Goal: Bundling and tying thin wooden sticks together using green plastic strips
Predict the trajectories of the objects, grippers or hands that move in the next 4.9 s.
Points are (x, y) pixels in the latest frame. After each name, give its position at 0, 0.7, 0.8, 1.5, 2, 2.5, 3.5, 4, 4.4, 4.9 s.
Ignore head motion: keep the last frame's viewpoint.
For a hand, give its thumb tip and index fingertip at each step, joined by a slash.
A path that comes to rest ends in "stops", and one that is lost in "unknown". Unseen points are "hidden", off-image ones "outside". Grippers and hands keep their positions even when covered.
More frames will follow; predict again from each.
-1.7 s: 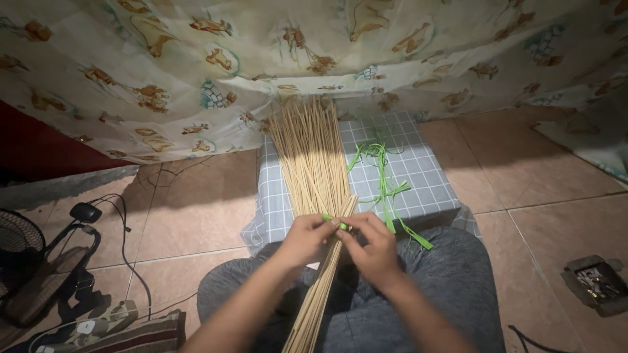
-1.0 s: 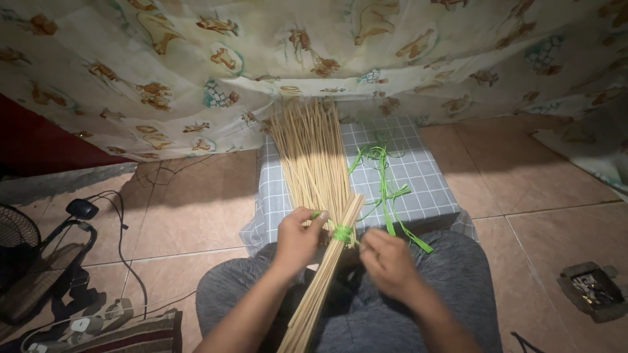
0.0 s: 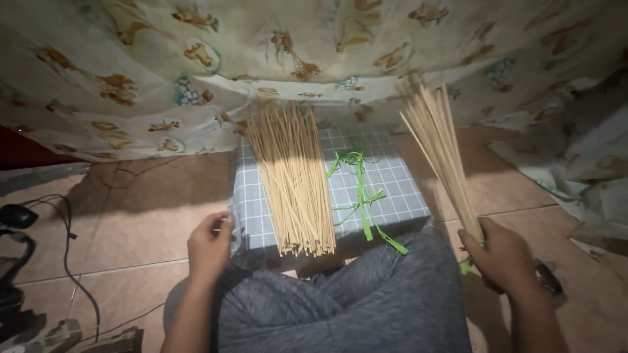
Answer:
tied bundle of wooden sticks: (449, 176) (393, 163) stops
bunch of thin wooden sticks: hidden hidden hidden hidden (270, 173) (277, 173) (270, 175) (277, 168) (282, 169) (284, 177)
single thin wooden stick: hidden hidden hidden hidden hidden hidden hidden (348, 182) (345, 175) (334, 198)
left hand: (229, 223)/(228, 218) (235, 223)/(233, 220) (239, 222)/(236, 220) (288, 191)/(269, 192) (287, 197)/(271, 194) (289, 195)/(273, 193) (281, 186)/(280, 190) (288, 194)/(283, 186) (294, 203)/(281, 187) (299, 207)/(293, 206)
right hand: (461, 239)/(472, 229) (393, 192)/(402, 188) (393, 195)/(402, 192) (395, 186)/(404, 188) (393, 188)/(401, 189) (392, 188)/(401, 189) (393, 189)/(401, 188) (393, 190)/(401, 187) (354, 196)/(360, 183) (341, 211)/(336, 201)

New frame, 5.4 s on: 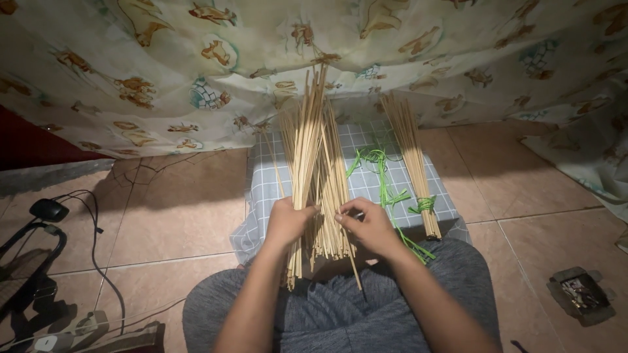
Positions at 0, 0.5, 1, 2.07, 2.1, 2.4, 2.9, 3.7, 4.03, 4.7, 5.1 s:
bunch of thin wooden sticks: (302, 178) (305, 177) (293, 174) (228, 143) (228, 142) (218, 141) (235, 149) (231, 145) (240, 147) (261, 164) (252, 162)
single thin wooden stick: (341, 208) (325, 202) (321, 203) (317, 210) (317, 207) (316, 185) hidden hidden hidden hidden hidden
left hand: (317, 210)/(311, 208) (317, 214)/(296, 195) (312, 211)/(307, 210) (280, 194)/(279, 198) (280, 194)/(280, 199) (274, 190)/(279, 191) (290, 194)/(294, 203) (280, 189)/(284, 196) (285, 196)/(290, 202) (304, 208)/(313, 193) (297, 204)/(302, 198)
right hand: (338, 221)/(338, 212) (324, 215)/(326, 208) (324, 214)/(324, 206) (316, 272)/(321, 265) (317, 272)/(320, 262) (329, 261)/(327, 236) (319, 244)/(312, 232) (336, 225)/(342, 207) (351, 224)/(356, 208) (322, 249)/(314, 225) (338, 229)/(323, 225)

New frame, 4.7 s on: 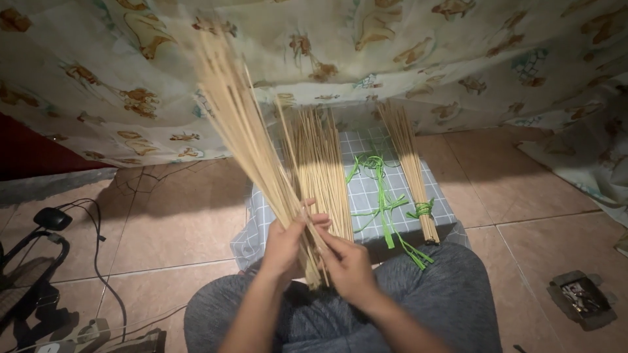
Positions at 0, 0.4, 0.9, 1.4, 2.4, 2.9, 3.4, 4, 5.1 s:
bunch of thin wooden sticks: (262, 169) (254, 167) (260, 164) (259, 165) (227, 155) (263, 151) (263, 144) (402, 130) (265, 145)
green plastic strip: (383, 203) (383, 203) (383, 203) (383, 203) (383, 203) (383, 203) (383, 203) hidden (397, 193)
left hand: (305, 211)/(313, 197) (298, 208)/(302, 201) (300, 211)/(305, 203) (305, 208)/(307, 201) (277, 187)/(277, 205) (287, 191)/(284, 213) (292, 195)/(287, 212) (350, 243)/(346, 223) (294, 195)/(297, 208)
right hand: (322, 251)/(314, 227) (338, 232)/(323, 228) (322, 264)/(315, 247) (317, 253)/(312, 249) (350, 230)/(347, 226) (346, 234)/(344, 229) (340, 229)/(346, 220) (335, 167)/(343, 160) (408, 199)/(401, 196)

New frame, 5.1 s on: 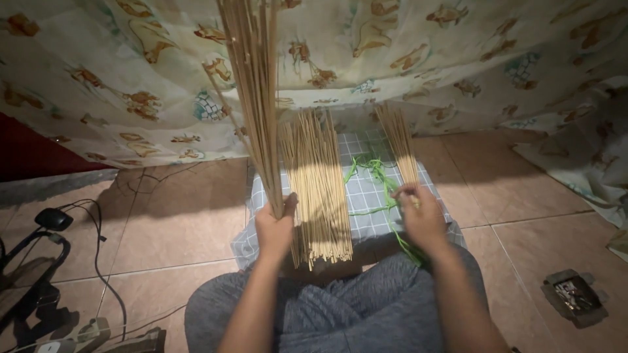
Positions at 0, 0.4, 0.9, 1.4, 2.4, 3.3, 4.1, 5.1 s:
bunch of thin wooden sticks: (265, 147) (312, 147) (346, 158) (281, 175) (270, 164) (353, 171) (257, 157) (223, 184)
green plastic strip: (392, 194) (416, 190) (451, 174) (546, 158) (430, 199) (417, 197) (376, 209) (370, 213)
left hand: (293, 195)/(296, 208) (339, 207)/(327, 202) (353, 232)/(348, 233) (309, 224)/(307, 234) (283, 221)/(284, 231) (356, 258)/(343, 279) (304, 197)/(307, 226) (308, 208)/(313, 241)
right hand: (403, 199)/(397, 197) (430, 170)/(430, 164) (567, 136)/(546, 156) (613, 163)/(612, 149) (550, 174)/(549, 175) (361, 185)/(341, 178) (353, 233)/(346, 226) (399, 214)/(337, 202)

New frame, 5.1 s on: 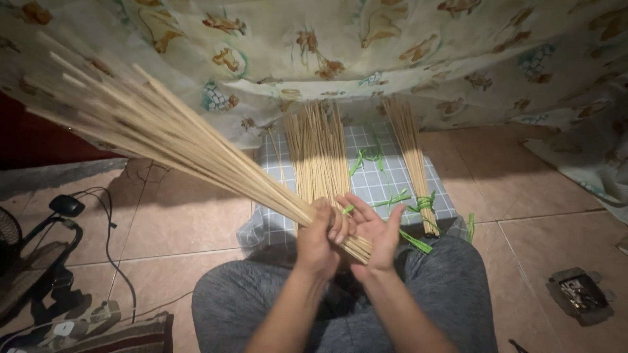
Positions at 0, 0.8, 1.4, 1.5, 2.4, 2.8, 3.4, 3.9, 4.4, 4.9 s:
bunch of thin wooden sticks: (235, 172) (262, 172) (249, 231) (238, 226) (245, 252) (244, 248) (229, 264) (219, 256) (209, 269) (221, 279)
green plastic strip: (381, 204) (380, 211) (359, 215) (376, 205) (377, 204) (349, 171) (394, 231) (386, 265) (366, 256) (358, 237)
left hand: (319, 198)/(322, 230) (346, 222)/(339, 211) (345, 260)/(328, 255) (341, 251)/(323, 246) (372, 284)/(330, 275) (343, 241)/(342, 229) (358, 253)/(333, 254) (353, 266)/(342, 263) (340, 254)/(334, 250) (330, 250)/(328, 247)
right hand: (409, 207)/(346, 193) (346, 256)/(348, 264) (363, 269)/(367, 251) (396, 262)/(368, 219) (382, 236)/(358, 225) (366, 243)/(361, 224) (376, 216)/(367, 214) (404, 212)/(391, 207) (390, 268)/(376, 256) (376, 309)/(372, 309)

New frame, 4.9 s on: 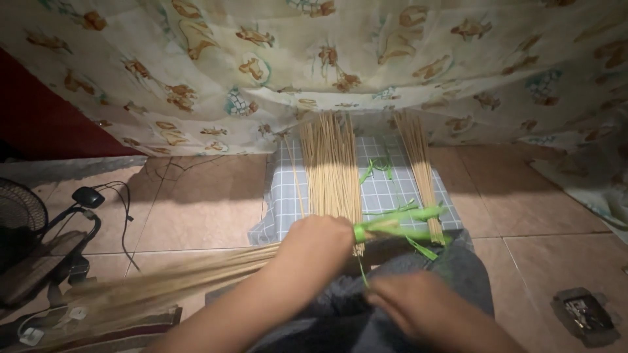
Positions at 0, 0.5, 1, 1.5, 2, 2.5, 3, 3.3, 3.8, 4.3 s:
bunch of thin wooden sticks: (235, 265) (234, 276) (271, 265) (259, 267) (245, 263) (242, 276) (303, 301) (321, 310) (329, 299) (330, 293)
green plastic strip: (364, 232) (370, 236) (386, 276) (384, 284) (383, 281) (379, 272) (363, 237) (379, 235) (356, 227) (356, 231)
left hand: (338, 243)/(336, 240) (343, 247)/(339, 246) (366, 277)/(357, 273) (357, 280)/(353, 276) (355, 279)/(348, 278) (354, 279)/(351, 277) (373, 241)/(372, 238) (374, 242)/(388, 248) (350, 226)/(355, 220) (363, 243)/(368, 225)
right hand: (379, 300)/(375, 300) (382, 287)/(372, 280) (387, 243)/(380, 245) (396, 239)/(385, 230) (409, 254)/(401, 250) (404, 291)/(398, 279) (370, 284)/(365, 290) (376, 273)/(378, 275) (399, 233)/(371, 227) (352, 232)/(353, 233)

